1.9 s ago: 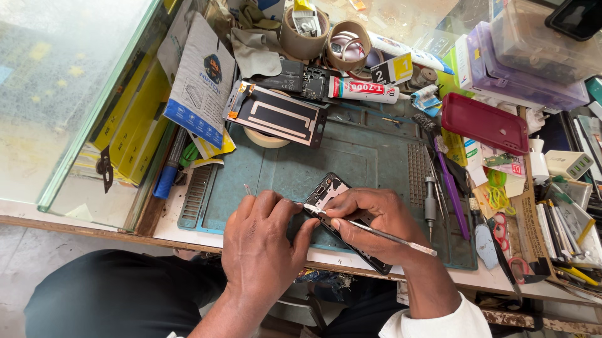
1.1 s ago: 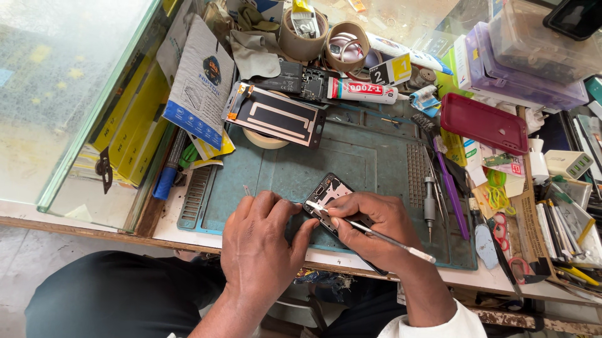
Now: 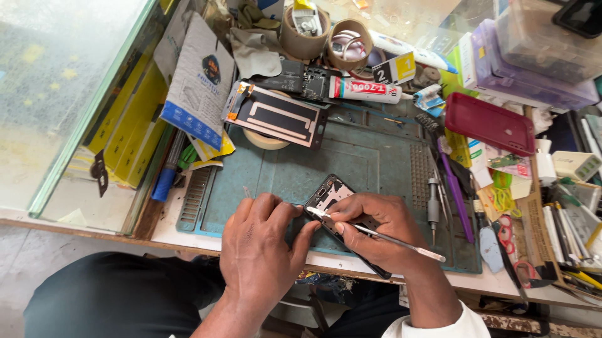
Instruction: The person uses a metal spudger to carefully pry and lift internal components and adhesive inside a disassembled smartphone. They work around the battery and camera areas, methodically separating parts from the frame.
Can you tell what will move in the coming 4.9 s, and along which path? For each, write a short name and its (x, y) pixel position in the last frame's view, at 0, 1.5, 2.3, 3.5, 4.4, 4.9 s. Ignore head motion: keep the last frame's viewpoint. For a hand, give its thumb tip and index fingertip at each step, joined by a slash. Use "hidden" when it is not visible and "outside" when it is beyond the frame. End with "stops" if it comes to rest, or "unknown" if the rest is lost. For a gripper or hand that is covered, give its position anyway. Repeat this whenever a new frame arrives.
metal spudger: (374, 234) (372, 237) (369, 242) (375, 229) (379, 227) (392, 235)
left hand: (313, 226)/(297, 214) (316, 225)/(296, 215) (314, 225)/(295, 217) (314, 226)/(295, 218) (312, 227)/(295, 213) (301, 200)/(293, 202)
right hand: (343, 230)/(338, 220) (339, 229)/(336, 217) (334, 229)/(336, 218) (338, 221)/(336, 214) (345, 218)/(341, 212) (354, 211)/(352, 204)

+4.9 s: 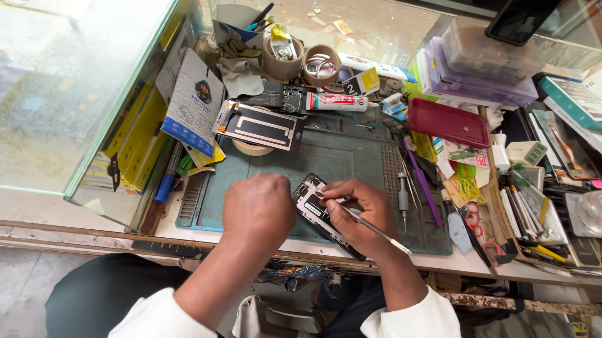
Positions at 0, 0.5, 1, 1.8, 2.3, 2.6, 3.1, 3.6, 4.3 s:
metal spudger: (362, 221) (372, 221) (346, 220) (338, 223) (342, 221) (342, 221) (344, 217) (345, 217) (352, 212)
left hand: (285, 197)/(278, 200) (300, 198)/(288, 196) (258, 192)/(253, 192) (278, 210)/(278, 203) (277, 209)/(278, 205) (277, 210)/(277, 205) (275, 210)/(276, 205) (275, 211)/(276, 206) (282, 212)/(285, 207)
right hand: (329, 202)/(328, 197) (340, 198)/(339, 191) (317, 211)/(313, 201) (312, 217)/(307, 208) (313, 216)/(308, 208) (313, 219)/(310, 212) (316, 215)/(311, 209) (316, 216)/(312, 210) (324, 203)/(322, 198)

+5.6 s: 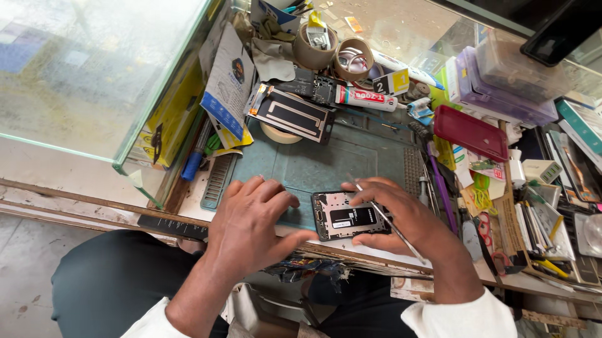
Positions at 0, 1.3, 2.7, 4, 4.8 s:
metal spudger: (387, 221) (361, 247) (362, 250) (364, 245) (348, 250)
disassembled smartphone frame: (353, 214) (355, 205) (356, 210) (358, 210) (363, 204)
left hand: (313, 237)/(290, 208) (328, 261)/(308, 196) (327, 262)/(306, 196) (328, 262)/(306, 197) (326, 255)/(306, 195)
right hand: (356, 243)/(354, 204) (334, 230)/(334, 221) (334, 226)/(334, 217) (331, 220)/(332, 213) (326, 223)/(329, 215)

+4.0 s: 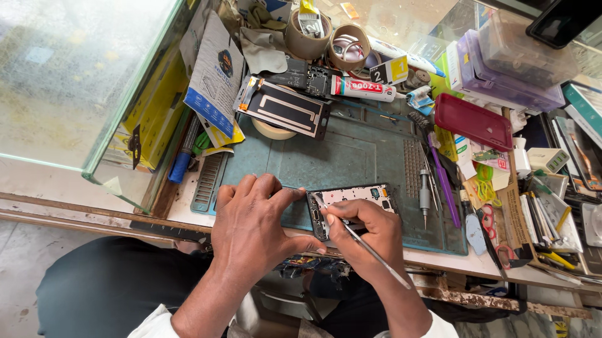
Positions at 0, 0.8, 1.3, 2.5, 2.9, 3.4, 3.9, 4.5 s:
metal spudger: (362, 242) (345, 248) (360, 246) (363, 247) (367, 237) (380, 232) (406, 222) (424, 221)
disassembled smartphone frame: (353, 211) (358, 204) (353, 214) (374, 221) (375, 220) (369, 228) (369, 228) (359, 217)
left hand: (324, 261)/(301, 193) (323, 253)/(302, 192) (326, 258)/(302, 190) (314, 180)/(310, 178) (319, 166)/(319, 160) (355, 193)/(345, 190) (351, 175)/(332, 178) (324, 252)/(311, 182)
right hand: (328, 217)/(329, 210) (322, 221)/(325, 212) (334, 216)/(335, 210) (342, 217)/(343, 206) (345, 206)/(341, 199) (345, 203)/(358, 195) (385, 181)/(384, 187) (403, 191)/(407, 182)

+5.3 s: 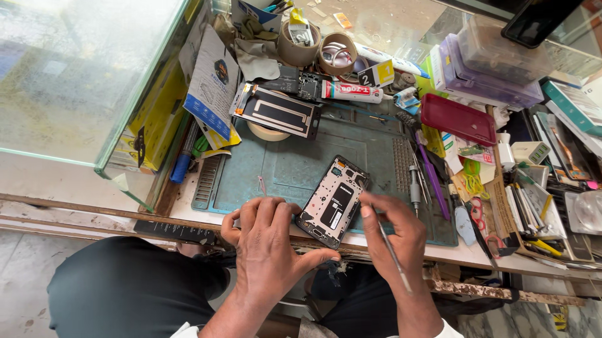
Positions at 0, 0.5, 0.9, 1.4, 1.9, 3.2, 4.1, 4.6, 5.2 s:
metal spudger: (388, 242) (382, 252) (378, 246) (373, 247) (369, 247) (365, 254) (364, 256) (363, 252) (363, 248)
disassembled smartphone frame: (333, 202) (334, 200) (338, 198) (336, 194) stops
left hand: (340, 260)/(292, 213) (333, 255)/(296, 221) (327, 251)/(297, 221) (325, 246)/(296, 223) stops
right hand: (364, 207)/(365, 195) (347, 237)/(344, 227) (343, 241)/(339, 232) (333, 240)/(335, 231) (332, 239)/(333, 231) (330, 244)/(331, 234) (325, 243)/(327, 235) (328, 245)/(329, 236) (329, 236)/(330, 231)

